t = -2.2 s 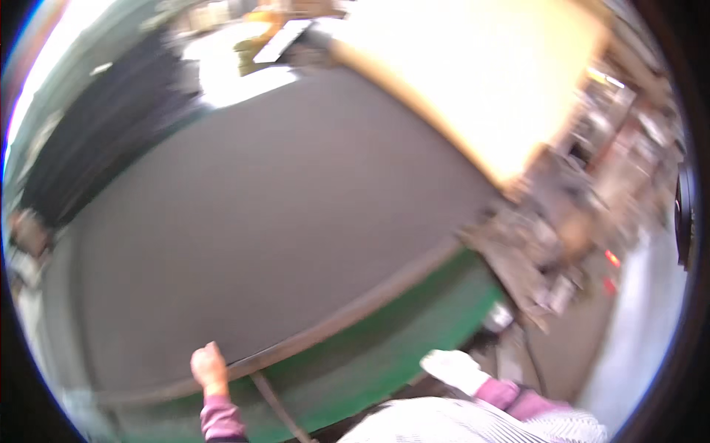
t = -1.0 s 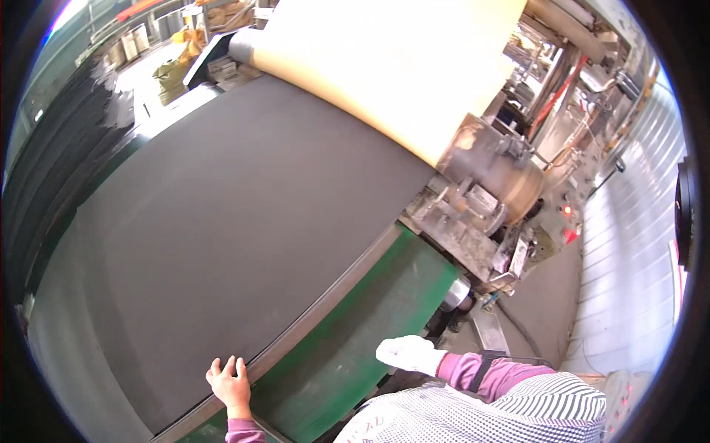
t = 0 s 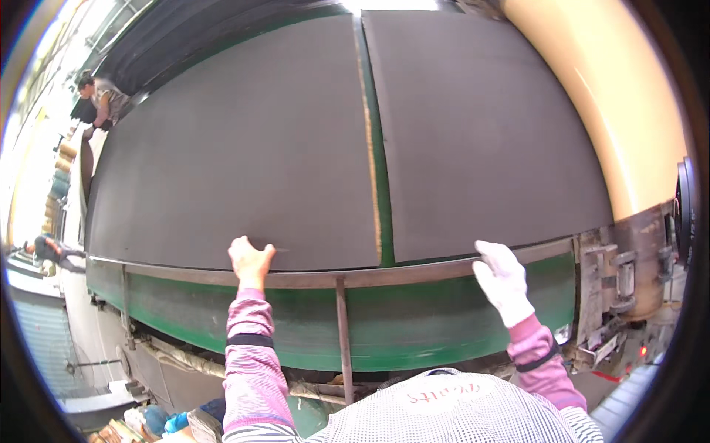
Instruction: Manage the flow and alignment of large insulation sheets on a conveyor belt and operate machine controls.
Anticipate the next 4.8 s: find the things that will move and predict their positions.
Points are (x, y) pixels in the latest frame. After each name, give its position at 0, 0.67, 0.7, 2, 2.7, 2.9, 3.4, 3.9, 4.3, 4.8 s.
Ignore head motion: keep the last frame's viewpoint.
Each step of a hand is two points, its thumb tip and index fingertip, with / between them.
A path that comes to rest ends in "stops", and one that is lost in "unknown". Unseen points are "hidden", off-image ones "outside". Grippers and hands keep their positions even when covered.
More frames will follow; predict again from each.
dark gray insulation sheet: (244, 155) (261, 163) (276, 156) (448, 151) (431, 161) (436, 160) (404, 144) (454, 135) stops
dark gray insulation sheet: hidden hidden hidden hidden (124, 203) (124, 203) (124, 203) (198, 164) (277, 147) (413, 140)
left hand: (268, 248)/(243, 238) (271, 252)/(259, 249) (278, 255)/(266, 249) (289, 255)/(284, 254) (286, 243)/(282, 240) (311, 250)/(307, 244) (377, 256)/(355, 243) (243, 246)/(220, 239) (307, 256)/(298, 245) (243, 260)/(242, 257)
right hand: (479, 267)/(482, 247) (526, 232)/(522, 210) (532, 232)/(527, 210) (488, 368)/(487, 367) (484, 408)/(485, 407) (489, 405)/(489, 404) (512, 351)/(511, 356) (459, 279)/(457, 256) (425, 246)/(435, 224) (521, 231)/(526, 213)

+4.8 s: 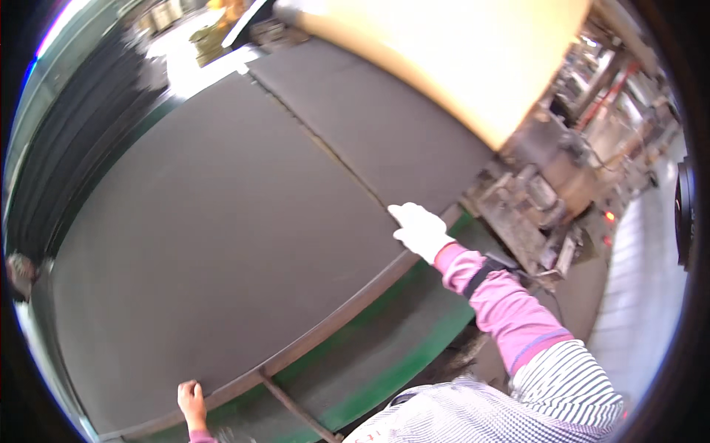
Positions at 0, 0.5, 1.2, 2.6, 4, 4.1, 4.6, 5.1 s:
dark gray insulation sheet: (216, 249) (265, 212) (302, 179) (295, 190) (375, 128) (375, 128) (375, 128) hidden
dark gray insulation sheet: hidden hidden hidden (94, 338) (198, 260) (220, 245) (263, 210) (294, 194)
left hand: (195, 387)/(193, 385) (270, 353)/(259, 340) (233, 347)/(227, 341) (251, 358)/(246, 353) (202, 389)/(198, 388) (211, 382)/(207, 377) (289, 346)/(277, 333) (327, 272)/(324, 271)
right hand: (398, 232)/(394, 213) (431, 297)/(429, 279) (435, 340)/(428, 324) (447, 333)/(443, 325) (388, 245)/(381, 236) (397, 224)/(397, 226) (438, 296)/(431, 284) (414, 346)/(410, 339)

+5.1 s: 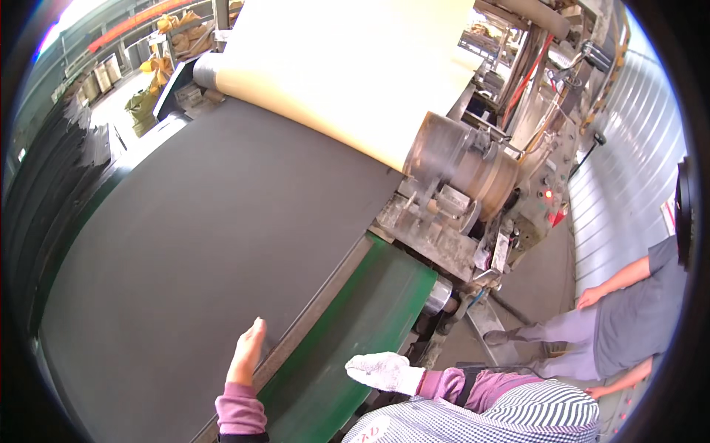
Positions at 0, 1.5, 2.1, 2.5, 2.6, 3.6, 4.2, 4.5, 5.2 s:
dark gray insulation sheet: (211, 260) (203, 270) (205, 270) (222, 243) (222, 243) (222, 243) hidden hidden hidden
dark gray insulation sheet: hidden hidden hidden (119, 368) (116, 372) (188, 277) (205, 267) (204, 267) (141, 323)
left hand: (259, 321)/(261, 320) (229, 397)/(228, 398) (241, 380)/(231, 379) (180, 430)/(176, 435) (188, 425)/(182, 428) (212, 421)/(205, 410) (248, 357)/(238, 345) (195, 414)/(195, 419) (224, 395)/(214, 393)
right hand: (353, 374)/(350, 368) (362, 374)/(362, 370) (359, 346)/(358, 345) (258, 354)/(248, 343) (256, 356)/(248, 341) (349, 251)/(342, 236) (351, 369)/(349, 362) (361, 369)/(360, 364) (371, 362)/(372, 364)

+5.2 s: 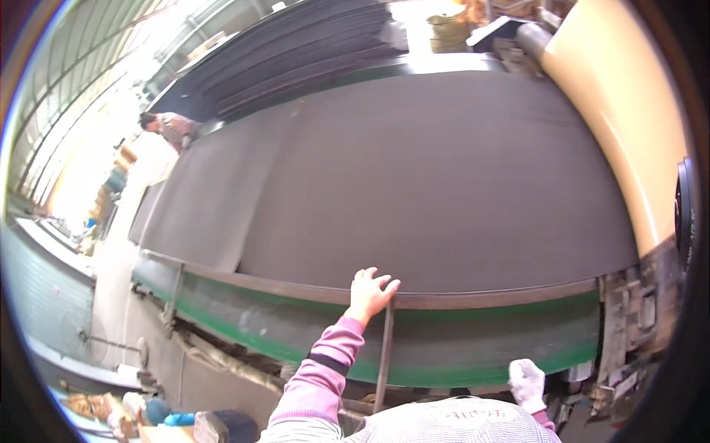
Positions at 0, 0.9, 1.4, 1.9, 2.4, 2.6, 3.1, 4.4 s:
dark gray insulation sheet: (433, 183) (533, 204) (582, 178) (582, 178) (582, 178) (582, 178) hidden hidden
dark gray insulation sheet: (211, 194) (211, 194) (327, 188) (383, 184) (487, 185) (490, 189) (511, 188) (505, 205)
left hand: (399, 286)/(388, 277) (401, 286)/(400, 287) (336, 273)/(315, 259) (322, 267)/(309, 264) (357, 292)/(356, 282) (393, 294)/(395, 281) (428, 270)/(424, 265) (370, 271)/(369, 267)
right hand: (512, 367)/(511, 369) (509, 364)/(507, 361) (482, 283)/(481, 267) (527, 278)/(528, 264) (581, 263)/(579, 258) (569, 297)/(573, 281) (508, 348)/(509, 338) (496, 366)/(497, 363)

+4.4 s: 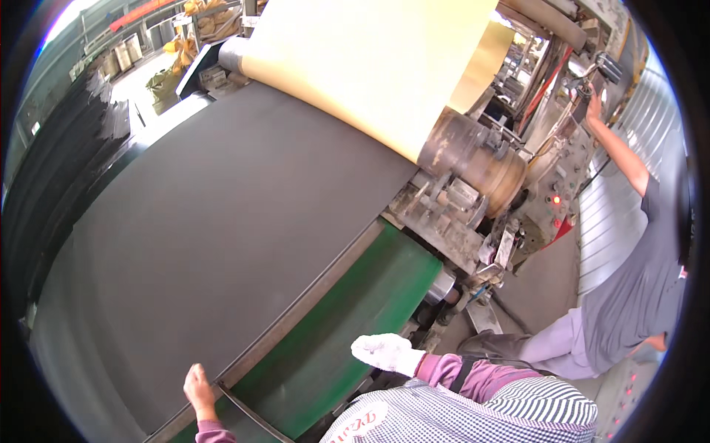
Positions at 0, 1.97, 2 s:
dark gray insulation sheet: (238, 238) (308, 152) (308, 152)
dark gray insulation sheet: (67, 371) (179, 274) (182, 271)
left hand: (198, 369)/(196, 366) (183, 402)/(181, 402) (188, 400)/(185, 399)
right hand: (355, 355)/(356, 350) (340, 235)/(335, 228) (344, 231)/(340, 225)

